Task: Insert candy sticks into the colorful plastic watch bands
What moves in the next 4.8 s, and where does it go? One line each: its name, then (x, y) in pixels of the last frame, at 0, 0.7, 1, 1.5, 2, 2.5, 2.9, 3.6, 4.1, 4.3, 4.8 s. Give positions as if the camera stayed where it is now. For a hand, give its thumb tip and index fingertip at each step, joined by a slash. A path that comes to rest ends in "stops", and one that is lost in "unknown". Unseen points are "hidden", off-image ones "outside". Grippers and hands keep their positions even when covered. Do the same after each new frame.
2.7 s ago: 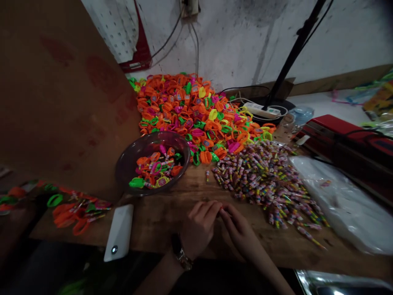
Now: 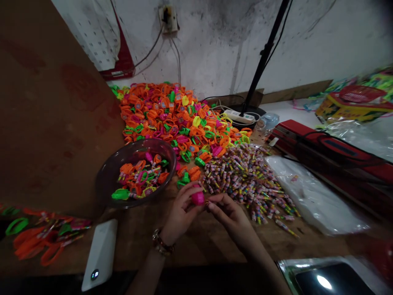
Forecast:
pink plastic watch band: (197, 197) (196, 203) (197, 213) (202, 220) (196, 215) hidden hidden hidden hidden hidden hidden
green plastic watch band: (186, 176) (186, 176) (186, 176) (186, 176) (186, 176) (186, 176) (187, 175) (202, 197) (204, 197) (204, 208) (172, 181)
wrapped candy stick: (208, 205) (203, 211) (203, 220) (203, 219) (204, 219) hidden hidden hidden hidden hidden hidden
wrapped candy stick: hidden hidden hidden hidden hidden hidden hidden (212, 198) (210, 198) (209, 210) hidden
left hand: (205, 206)/(204, 191) (195, 205)/(198, 209) (195, 217)/(199, 220) (197, 233)/(207, 227) (194, 224)/(203, 221) (160, 178)/(156, 170) (188, 178)/(188, 174) (199, 203)/(206, 187) (195, 206)/(207, 193) (191, 214)/(208, 201) (161, 184)/(164, 169)
right hand: (210, 204)/(208, 203) (205, 210)/(204, 211) (204, 222)/(197, 221) (208, 227)/(201, 222) (203, 221)/(212, 218) (217, 205)/(213, 194) (222, 204)/(220, 206) (212, 199)/(211, 197) (210, 203)/(208, 197) (204, 211)/(200, 207) (202, 195)/(197, 187)

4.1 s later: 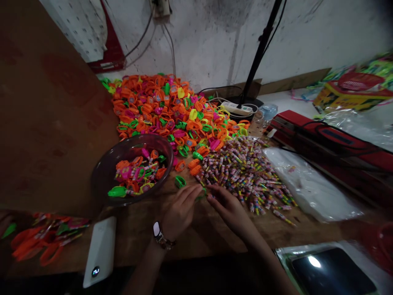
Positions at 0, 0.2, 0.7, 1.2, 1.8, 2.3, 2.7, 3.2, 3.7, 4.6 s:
green plastic watch band: (202, 192) (202, 202) (169, 177) (146, 160) stops
green plastic watch band: (180, 182) (180, 182) (180, 182) (185, 183) (189, 194) (193, 205) (188, 209) (188, 221) (194, 226) (191, 212)
wrapped candy stick: (208, 193) (207, 204) hidden hidden hidden hidden hidden hidden hidden hidden
wrapped candy stick: hidden hidden hidden (195, 188) (202, 198) (202, 210) (210, 228) (207, 247) (206, 238) (204, 221)
left hand: (193, 201)/(204, 187) (189, 209)/(205, 196) (157, 180)/(160, 165) (189, 191)/(185, 177) (199, 202)/(192, 186) (191, 206)/(196, 209) (191, 219)/(196, 221) (198, 228)/(194, 218) (199, 238)/(204, 219) (192, 228)/(203, 228)
right hand: (207, 197)/(205, 191) (202, 205)/(198, 201) (200, 190)/(194, 182) (199, 192)/(193, 183) (204, 197)/(200, 197) (202, 202)/(203, 212) (202, 214)/(204, 225) (203, 234)/(201, 237) (210, 251)/(204, 251) (207, 220)/(203, 218)

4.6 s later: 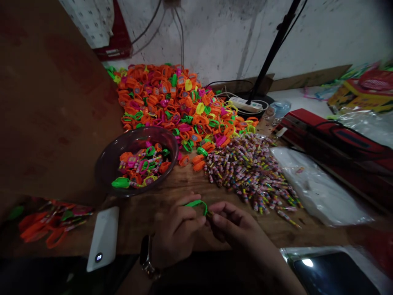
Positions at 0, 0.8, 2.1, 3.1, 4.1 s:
white power bank: (104, 238) (104, 238) (101, 222) stops
green plastic watch band: (197, 206) (201, 225) hidden hidden hidden
orange plastic watch band: (184, 161) (184, 161) (184, 161) (193, 181) (201, 199)
wrapped candy stick: (209, 216) (210, 253) hidden hidden hidden
left hand: (197, 222)/(208, 223) (198, 241)/(207, 239) (111, 219)/(97, 216) (196, 185)/(191, 180) (204, 206)/(204, 190)
right hand: (213, 215)/(208, 213) (209, 231)/(198, 236) (236, 202)/(232, 198) (214, 207)/(204, 198) (217, 204)/(211, 198)

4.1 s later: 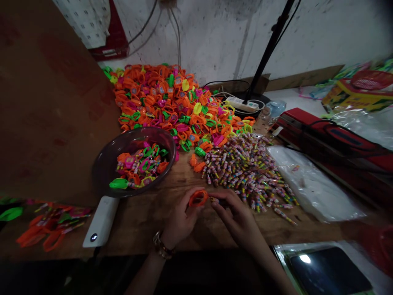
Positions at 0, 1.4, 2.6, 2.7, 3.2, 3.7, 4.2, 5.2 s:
orange plastic watch band: (200, 167) (200, 167) (216, 195) (207, 196) (204, 201) (199, 207) (201, 214) (184, 206)
wrapped candy stick: hidden hidden (234, 204) (227, 197) (215, 210) (211, 213) (208, 219) (190, 207)
left hand: (202, 205)/(202, 190) (179, 174)/(182, 163) (223, 207)/(209, 191) (214, 208)/(205, 192) (207, 208)/(207, 193) (200, 213)/(207, 197) (196, 218)/(200, 205) (177, 204)/(179, 196)
right hand: (215, 203)/(208, 197) (223, 206)/(225, 210) (238, 206)/(237, 202) (231, 205)/(227, 200) (219, 209)/(216, 209) (210, 214)/(209, 212) (208, 221)/(205, 216) (191, 205)/(185, 204)

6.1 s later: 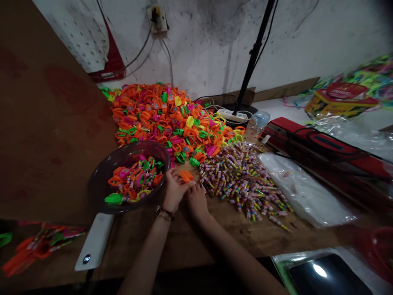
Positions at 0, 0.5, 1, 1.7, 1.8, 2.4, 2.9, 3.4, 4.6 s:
orange plastic watch band: (185, 176) (180, 192) (182, 199) (158, 191) (133, 174) hidden hidden hidden hidden
pink plastic watch band: hidden hidden hidden hidden hidden hidden (188, 198) (183, 198) (183, 216)
wrapped candy stick: hidden (196, 196) (196, 203) (176, 194) hidden hidden hidden hidden hidden
left hand: (193, 180)/(182, 170) (188, 198)/(182, 184) (191, 204)/(183, 191) (161, 188)/(156, 180) (149, 178)/(135, 167) (179, 173)/(181, 169) (193, 205)/(183, 189) (187, 200)/(189, 189) (175, 223)/(186, 213)
right hand: (187, 191)/(185, 188) (198, 197)/(195, 197) (197, 201)/(193, 199) (184, 200)/(179, 195) (193, 196)/(189, 186) (203, 196)/(198, 194) (197, 193)/(192, 191) (196, 200)/(191, 196) (184, 220)/(178, 222)

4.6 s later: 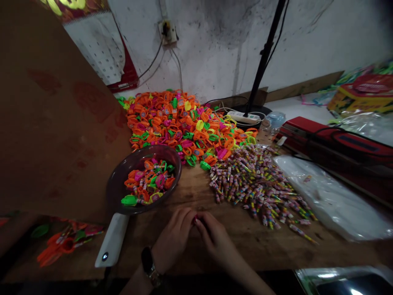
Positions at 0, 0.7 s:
pink plastic watch band: (196, 218) (171, 188)
left hand: (188, 225)/(198, 216) (163, 191)/(168, 179)
right hand: (197, 222)/(191, 224) (179, 186)/(173, 188)

